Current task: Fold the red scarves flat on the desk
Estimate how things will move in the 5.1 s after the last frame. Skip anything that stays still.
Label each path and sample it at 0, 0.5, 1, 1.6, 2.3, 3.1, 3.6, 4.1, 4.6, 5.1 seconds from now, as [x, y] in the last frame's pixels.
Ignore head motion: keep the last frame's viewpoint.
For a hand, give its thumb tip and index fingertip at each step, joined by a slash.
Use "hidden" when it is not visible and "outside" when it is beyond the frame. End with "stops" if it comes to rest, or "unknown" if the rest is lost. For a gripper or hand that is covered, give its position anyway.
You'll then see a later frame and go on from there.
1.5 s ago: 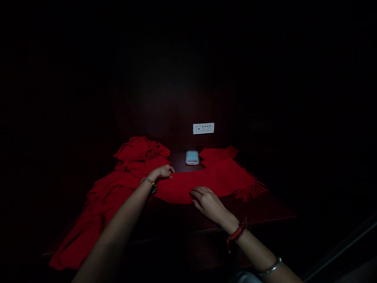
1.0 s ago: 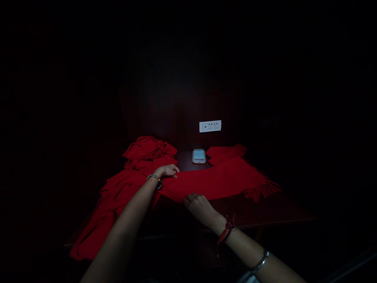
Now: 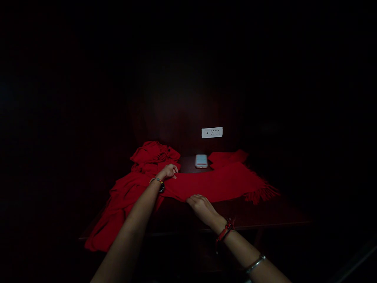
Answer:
left hand: [176, 179]/[177, 174] [174, 180]/[177, 177] [178, 179]/[183, 176] [190, 193]/[190, 185] [190, 193]/[188, 184] unknown
right hand: [191, 204]/[187, 205] [191, 204]/[188, 206] [189, 205]/[188, 207] [198, 199]/[198, 193] [207, 190]/[209, 181] [209, 182]/[208, 175] [220, 187]/[219, 179] unknown

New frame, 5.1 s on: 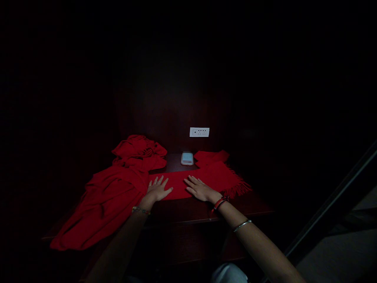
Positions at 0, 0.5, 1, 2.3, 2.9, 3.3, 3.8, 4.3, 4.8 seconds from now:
right hand: [187, 188]/[185, 180] [199, 178]/[201, 172] [199, 175]/[198, 168] [190, 198]/[187, 193] [187, 194]/[189, 196] [186, 194]/[186, 195] [188, 192]/[189, 195] [185, 195]/[186, 197] [186, 193]/[186, 194]

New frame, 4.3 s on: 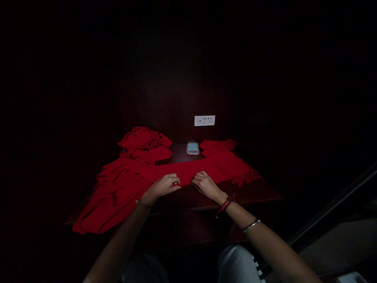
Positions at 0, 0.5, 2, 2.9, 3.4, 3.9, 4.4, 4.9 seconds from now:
left hand: [179, 185]/[179, 186] [177, 182]/[179, 182] [174, 186]/[177, 188] [179, 182]/[185, 187] [181, 177]/[188, 178] [179, 173]/[186, 172] [188, 175]/[190, 169] [182, 174]/[182, 166]

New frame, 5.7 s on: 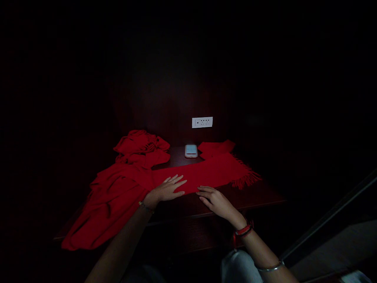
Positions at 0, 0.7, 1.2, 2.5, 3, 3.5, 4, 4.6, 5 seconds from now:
left hand: [184, 193]/[187, 182] [177, 185]/[178, 177] [174, 192]/[175, 189] [165, 192]/[166, 196] [165, 198]/[167, 199] [165, 190]/[168, 192] [166, 192]/[168, 194] [172, 195]/[179, 197] [170, 180]/[172, 181]
right hand: [200, 197]/[194, 194] [191, 180]/[190, 174] [190, 183]/[187, 183] [186, 193]/[185, 195] [186, 196]/[185, 198] [185, 196]/[183, 191] [186, 190]/[187, 192] [189, 197]/[187, 197] [189, 196]/[188, 196]

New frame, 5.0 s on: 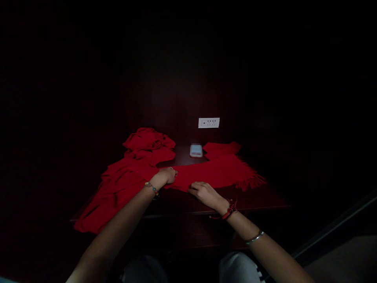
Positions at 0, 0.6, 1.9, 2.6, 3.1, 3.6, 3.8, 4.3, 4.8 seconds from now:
left hand: [174, 178]/[176, 179] [175, 170]/[175, 167] [176, 189]/[176, 178] [184, 178]/[183, 170] unknown
right hand: [192, 194]/[191, 194] [191, 193]/[191, 194] [192, 183]/[191, 175] [199, 181]/[198, 173] [193, 182]/[193, 172] [187, 187]/[186, 176] [186, 187]/[187, 177] unknown

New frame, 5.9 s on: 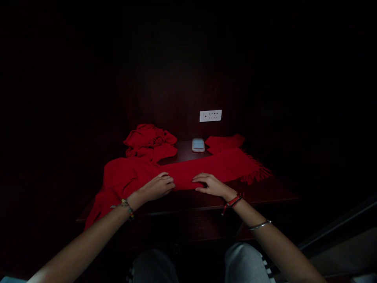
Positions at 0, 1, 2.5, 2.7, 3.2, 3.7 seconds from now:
left hand: [173, 189]/[172, 190] [164, 187]/[166, 189] [142, 181]/[149, 168] [166, 191]/[176, 179] [171, 191]/[174, 191] [181, 187]/[180, 187]
right hand: [195, 189]/[190, 182] [203, 184]/[202, 185] [211, 182]/[208, 183] [210, 182]/[208, 183] [207, 183]/[205, 182] [205, 184]/[204, 184]

